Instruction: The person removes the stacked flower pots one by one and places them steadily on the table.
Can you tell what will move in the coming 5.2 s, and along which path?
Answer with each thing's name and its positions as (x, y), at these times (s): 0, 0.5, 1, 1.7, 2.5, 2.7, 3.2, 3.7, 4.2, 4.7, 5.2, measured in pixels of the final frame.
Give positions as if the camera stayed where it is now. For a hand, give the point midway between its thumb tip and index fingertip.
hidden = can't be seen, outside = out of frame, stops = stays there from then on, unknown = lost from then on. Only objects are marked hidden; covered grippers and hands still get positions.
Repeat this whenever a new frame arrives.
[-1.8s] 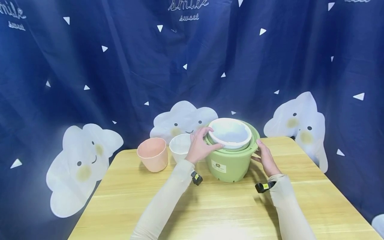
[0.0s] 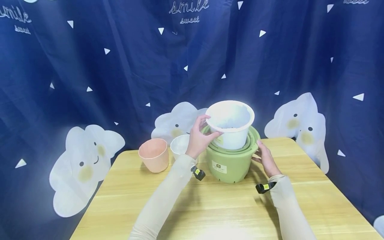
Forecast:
white slotted flower pot: (230, 125) (229, 124) (228, 123) (227, 121) (221, 120) (221, 120) (217, 120) (209, 122) (200, 125) (188, 130) (177, 136)
left hand: (215, 125) (214, 124) (213, 122) (211, 121) (205, 120) (204, 120) (200, 120) (192, 123) (183, 126) (170, 133) (157, 139)

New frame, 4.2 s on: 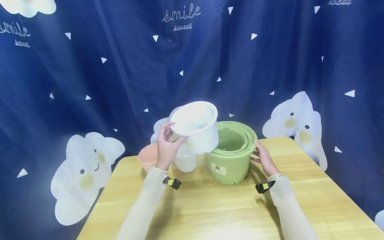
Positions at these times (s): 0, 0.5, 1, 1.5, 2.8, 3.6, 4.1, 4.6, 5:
white slotted flower pot: (196, 127) (184, 132) (174, 139) (163, 147) (151, 172) (149, 181) stops
left hand: (179, 129) (166, 136) (154, 143) (143, 153) (134, 179) (132, 190) stops

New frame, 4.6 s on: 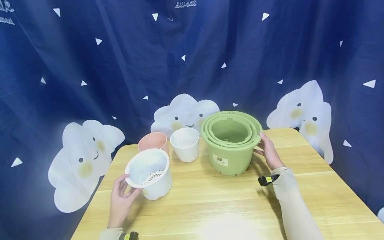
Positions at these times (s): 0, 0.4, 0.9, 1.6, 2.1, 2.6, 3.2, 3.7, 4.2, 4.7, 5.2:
left hand: (133, 183) (133, 183) (136, 175) (175, 155) (199, 144) (213, 137) (218, 136) stops

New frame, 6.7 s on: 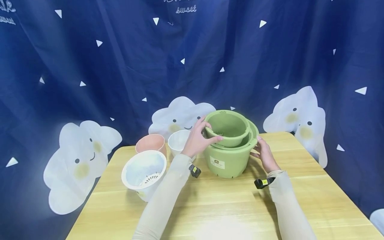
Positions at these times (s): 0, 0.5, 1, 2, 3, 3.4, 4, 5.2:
small green flower pot: (227, 128) (226, 125) (225, 123) (218, 117) (203, 122) (192, 125) (182, 132) (186, 159)
left hand: (215, 135) (214, 130) (212, 126) (202, 116) (187, 123) (176, 128) (163, 138) (169, 167)

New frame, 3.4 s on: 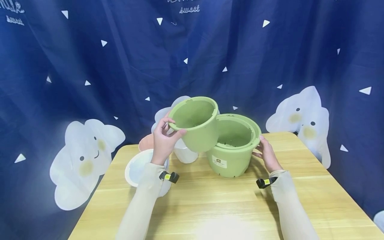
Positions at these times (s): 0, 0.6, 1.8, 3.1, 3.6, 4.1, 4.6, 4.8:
small green flower pot: (195, 124) (184, 131) (188, 158) (194, 172) stops
left hand: (179, 127) (166, 137) (172, 166) (184, 183) stops

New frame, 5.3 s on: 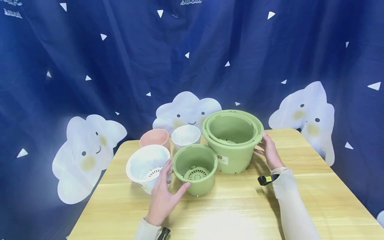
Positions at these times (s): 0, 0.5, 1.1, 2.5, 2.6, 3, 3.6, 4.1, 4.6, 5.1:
left hand: (179, 174) (184, 155) (204, 138) (218, 138) (219, 139) (220, 140) (218, 140) (216, 138) (216, 137) (218, 133)

